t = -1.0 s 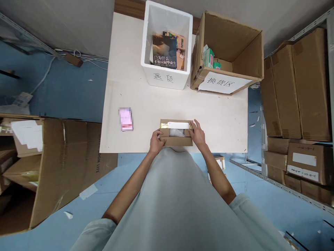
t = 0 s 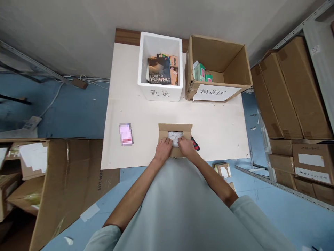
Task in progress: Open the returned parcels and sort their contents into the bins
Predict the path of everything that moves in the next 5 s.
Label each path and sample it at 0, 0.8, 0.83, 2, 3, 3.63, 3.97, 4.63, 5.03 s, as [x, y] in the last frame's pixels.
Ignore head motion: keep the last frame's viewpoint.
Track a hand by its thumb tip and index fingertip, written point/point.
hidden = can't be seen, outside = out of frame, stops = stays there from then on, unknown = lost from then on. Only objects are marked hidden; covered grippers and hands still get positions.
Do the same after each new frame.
translucent white packing wrap: [175, 138] [175, 138] [175, 138] [176, 144] [174, 118] [170, 112] stops
left hand: [168, 145]/[173, 145] [166, 145]/[164, 136] [168, 145]/[166, 135] [173, 145]/[176, 145] [172, 117]/[176, 113] [172, 143]/[177, 140] [174, 140]/[175, 141] [174, 143]/[179, 136] [175, 141]/[178, 132]
right hand: [178, 142]/[178, 142] [188, 147]/[188, 137] [186, 146]/[186, 137] [178, 146]/[176, 145] [180, 119]/[178, 112] [181, 142]/[178, 140] [183, 139]/[180, 136] unknown

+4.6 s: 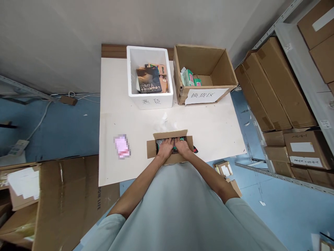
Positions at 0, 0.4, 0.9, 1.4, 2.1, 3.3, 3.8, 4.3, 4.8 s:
green product box: [172, 144] [173, 141] [175, 132] [180, 132] [209, 139] [236, 138] [234, 143] [233, 150] [226, 144]
left hand: [172, 149]/[176, 141] [173, 146]/[174, 138] [174, 140]/[171, 131] [184, 135]/[178, 127] [208, 121]/[203, 111] [220, 118]/[222, 116] [222, 123]/[219, 127] [224, 137]/[216, 133] [217, 122]/[208, 117]

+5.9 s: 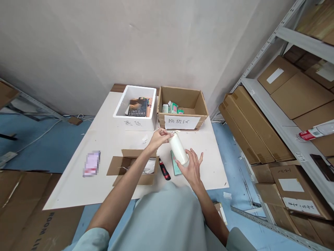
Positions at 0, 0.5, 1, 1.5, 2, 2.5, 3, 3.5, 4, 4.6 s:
green product box: [177, 166] [177, 166] [177, 166] [177, 166] [177, 166] [177, 166] [177, 166] [177, 157] [182, 165] [181, 168]
white thermos bottle: [178, 149] [176, 152] [174, 151] [175, 152] [176, 155] [176, 155] [171, 160] [163, 153] [165, 149] [168, 148]
left hand: [175, 134]/[166, 134] [170, 131]/[172, 131] [168, 135]/[169, 135] [164, 136]/[166, 137] [169, 141]/[171, 135] [173, 142]/[170, 139] [165, 150]/[165, 146] [158, 146]/[154, 143] [157, 140]/[153, 139] [165, 141]/[161, 136]
right hand: [178, 160]/[184, 150] [183, 160]/[180, 156] [183, 162]/[182, 156] [180, 165]/[183, 157] [186, 161]/[177, 164] [175, 169]/[181, 155] [181, 165]/[172, 168] [172, 163]/[182, 153] [180, 170]/[184, 162] [180, 176]/[184, 164]

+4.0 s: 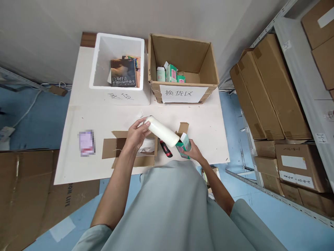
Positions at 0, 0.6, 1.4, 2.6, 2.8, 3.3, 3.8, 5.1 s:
green product box: [184, 146] [183, 151] [177, 151] [176, 156] [178, 158] [174, 167] [172, 164] [175, 166]
white thermos bottle: [162, 132] [167, 133] [175, 143] hidden hidden hidden hidden hidden
left hand: [151, 122]/[147, 119] [161, 126]/[155, 117] [177, 143]/[172, 132] [173, 140]/[173, 135] [162, 126]/[166, 126] [169, 139]/[169, 123] [144, 127]/[163, 122] [163, 145]/[168, 132]
right hand: [182, 150]/[186, 142] [181, 157]/[185, 144] [174, 156]/[180, 140] [174, 155]/[177, 138] [178, 154]/[176, 143] [176, 160]/[171, 154] [174, 156]/[170, 151] [175, 160]/[172, 144]

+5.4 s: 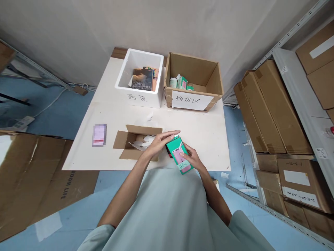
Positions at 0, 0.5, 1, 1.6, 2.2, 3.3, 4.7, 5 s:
green product box: [180, 154] [180, 153] [181, 153] [178, 151] [177, 140] [177, 79] [179, 84] [179, 84]
translucent white packing wrap: [150, 117] [150, 117] [150, 117] [150, 117] [150, 117] [150, 117] [148, 123] [149, 124]
left hand: [176, 135]/[180, 132] [177, 133]/[181, 131] [178, 135]/[182, 134] [176, 134]/[178, 131] [177, 122]/[173, 122] [177, 78]/[176, 72] [144, 130]/[150, 120] [143, 126]/[151, 125]
right hand: [180, 153]/[177, 141] [180, 151]/[178, 140] [182, 151]/[179, 140] [185, 145]/[174, 147] [179, 151]/[186, 139] [179, 79]/[178, 76] [149, 133]/[152, 119] [153, 127]/[150, 125]

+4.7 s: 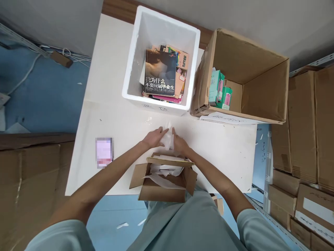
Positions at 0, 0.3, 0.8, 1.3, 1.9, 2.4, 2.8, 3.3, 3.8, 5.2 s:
small cardboard parcel box: [166, 178] [166, 178] [166, 178] [166, 178] [167, 181] [166, 180] [191, 203] outside outside hidden
translucent white packing wrap: [168, 138] [169, 138] [172, 135] [166, 177] [170, 179] [170, 180] [197, 205] outside outside hidden
left hand: [162, 144]/[168, 129] [162, 139]/[170, 137] [163, 140]/[169, 140] [164, 189]/[164, 187] [158, 186]/[164, 167] [145, 182]/[143, 164] [170, 217]/[172, 185] outside/[257, 248] outside/[246, 248] outside
right hand: [168, 147]/[171, 128] [173, 141]/[169, 136] [175, 141]/[172, 140] [174, 180]/[168, 178] [188, 187]/[183, 170] [193, 192]/[193, 174] [229, 236]/[215, 200] outside outside outside

